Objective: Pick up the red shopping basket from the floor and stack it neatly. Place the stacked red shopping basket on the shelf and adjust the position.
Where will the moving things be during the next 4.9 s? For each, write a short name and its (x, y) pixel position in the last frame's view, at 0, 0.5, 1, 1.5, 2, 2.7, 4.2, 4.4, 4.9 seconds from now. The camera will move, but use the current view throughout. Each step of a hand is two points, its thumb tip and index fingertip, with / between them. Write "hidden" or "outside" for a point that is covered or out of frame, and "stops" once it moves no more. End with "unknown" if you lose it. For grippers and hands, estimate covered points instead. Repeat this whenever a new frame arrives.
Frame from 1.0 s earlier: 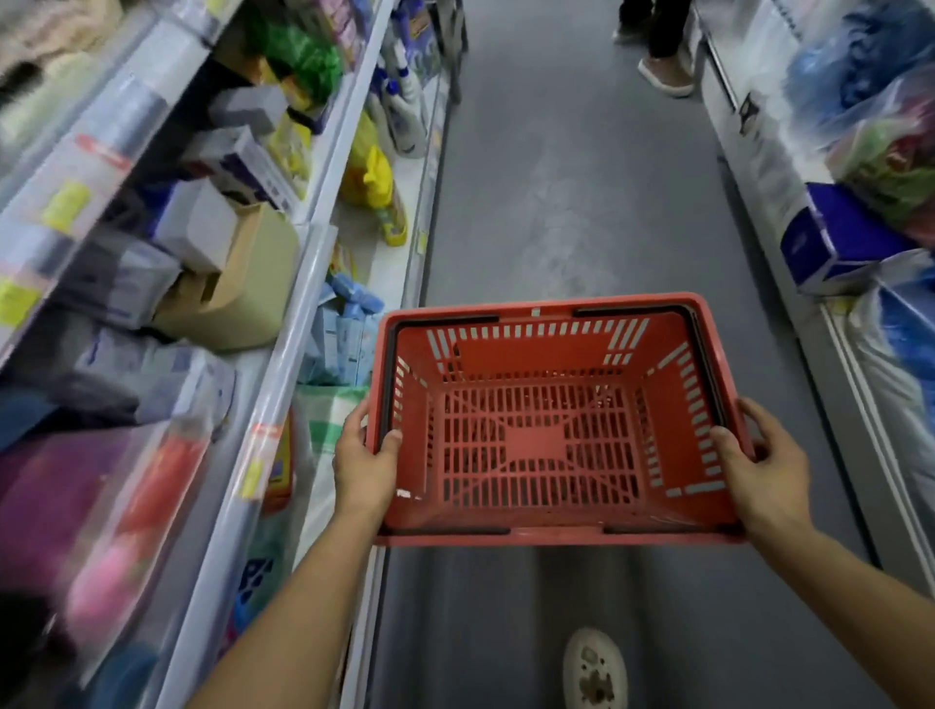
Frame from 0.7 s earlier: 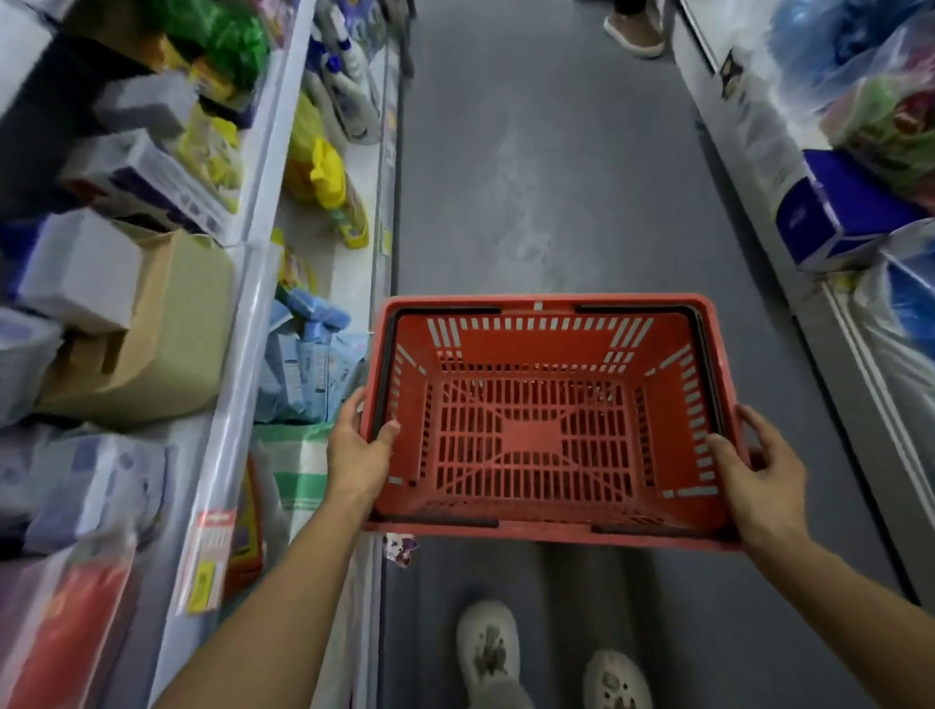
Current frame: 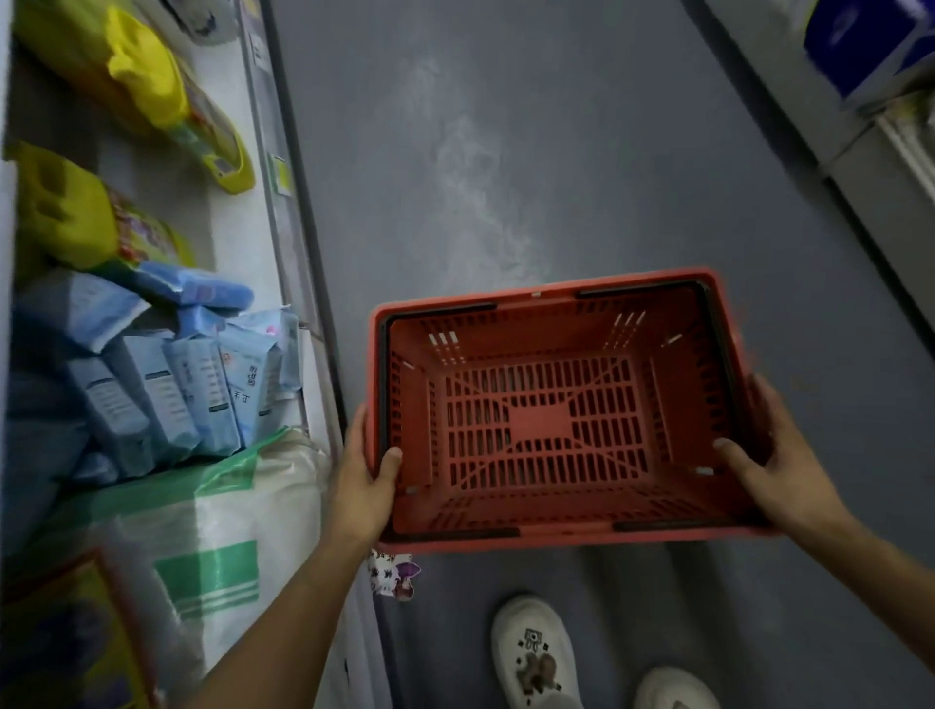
red shopping basket stack: (552, 415) (560, 416) (678, 490) hidden hidden hidden hidden hidden hidden
left hand: (401, 440)/(368, 397) (406, 420)/(370, 374) (391, 461)/(356, 391) unknown
right hand: (717, 437)/(750, 371) (712, 409)/(733, 347) outside unknown

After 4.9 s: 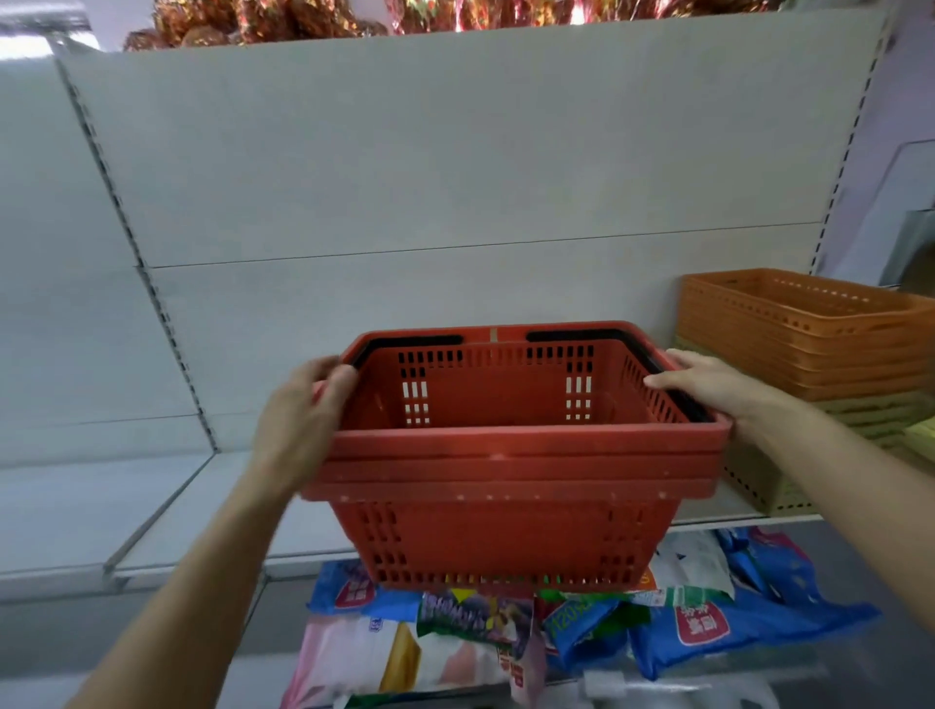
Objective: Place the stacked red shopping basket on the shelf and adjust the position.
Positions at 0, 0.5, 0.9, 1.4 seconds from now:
red shopping basket stack: (508, 450) (501, 458) (541, 440) (630, 406)
left hand: (354, 368)/(347, 358) (437, 463)/(424, 412) (489, 441)/(478, 397) (582, 397)/(579, 358)
right hand: (646, 386)/(644, 369) (577, 489)/(572, 408) (621, 452)/(614, 385) (774, 389)/(769, 317)

